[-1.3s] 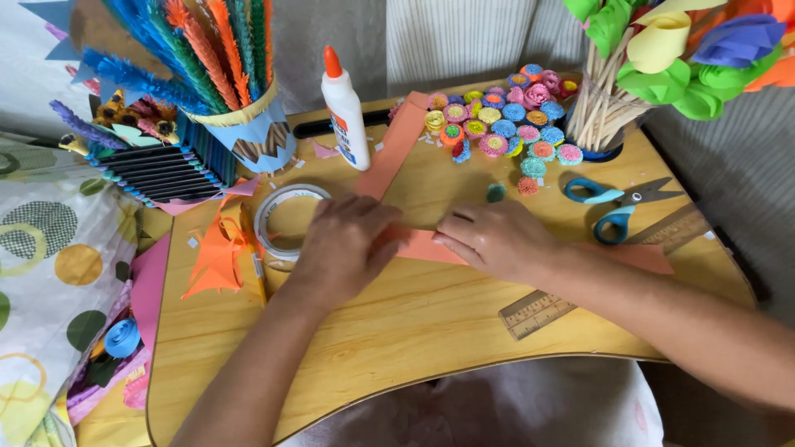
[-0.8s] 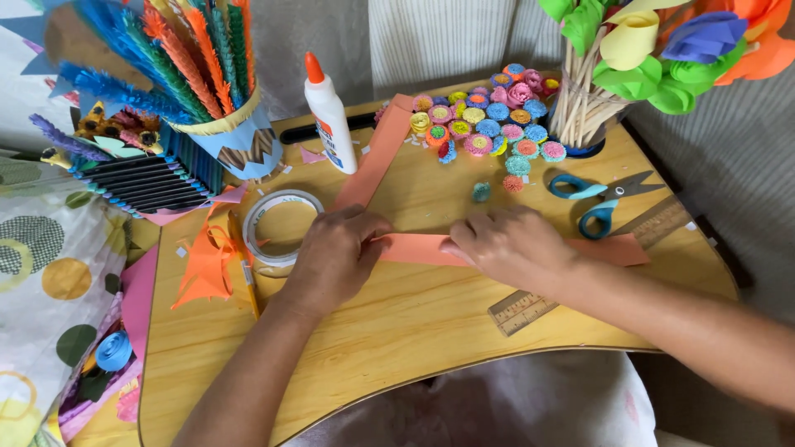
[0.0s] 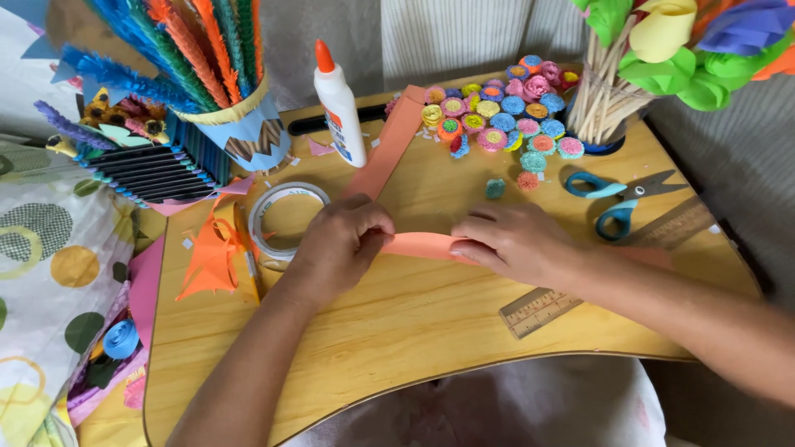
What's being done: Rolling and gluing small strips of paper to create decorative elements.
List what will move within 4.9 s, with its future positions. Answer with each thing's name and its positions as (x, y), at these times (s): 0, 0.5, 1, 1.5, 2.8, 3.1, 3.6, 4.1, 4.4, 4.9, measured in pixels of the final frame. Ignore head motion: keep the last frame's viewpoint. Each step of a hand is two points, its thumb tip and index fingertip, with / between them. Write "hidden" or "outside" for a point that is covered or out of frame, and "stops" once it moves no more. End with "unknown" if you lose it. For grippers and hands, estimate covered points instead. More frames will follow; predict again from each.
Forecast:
left hand: (382, 235)/(387, 234) (371, 229)/(376, 231) (372, 229)/(382, 238) (377, 225)/(377, 242) (371, 220)/(370, 232) (375, 226)/(376, 239) (385, 232)/(376, 248) stops
right hand: (456, 247)/(460, 239) (469, 245)/(455, 246) (477, 250)/(461, 254) (476, 245)/(457, 248) (480, 244)/(464, 241) (485, 242)/(464, 247) (487, 242)/(473, 248) stops

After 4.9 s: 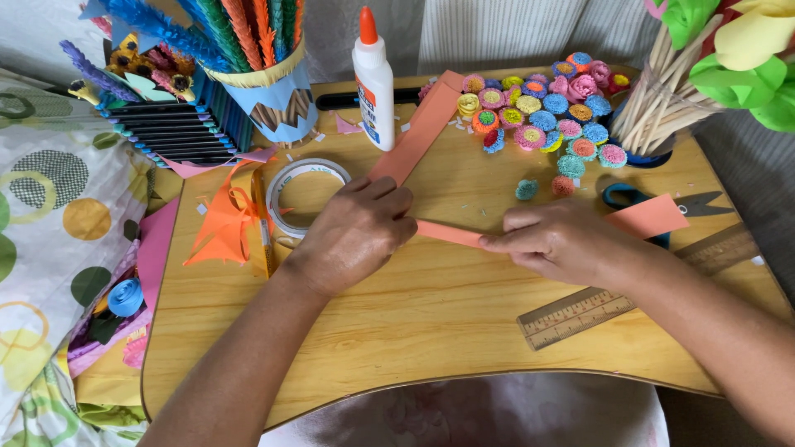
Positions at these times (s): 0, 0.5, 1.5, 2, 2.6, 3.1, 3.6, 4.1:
left hand: (407, 218)/(396, 234) (410, 219)/(397, 236) (401, 214)/(407, 227) (403, 222)/(398, 237) (409, 219)/(396, 237) (409, 221)/(396, 235) (409, 223)/(396, 238) (383, 217)/(409, 230)

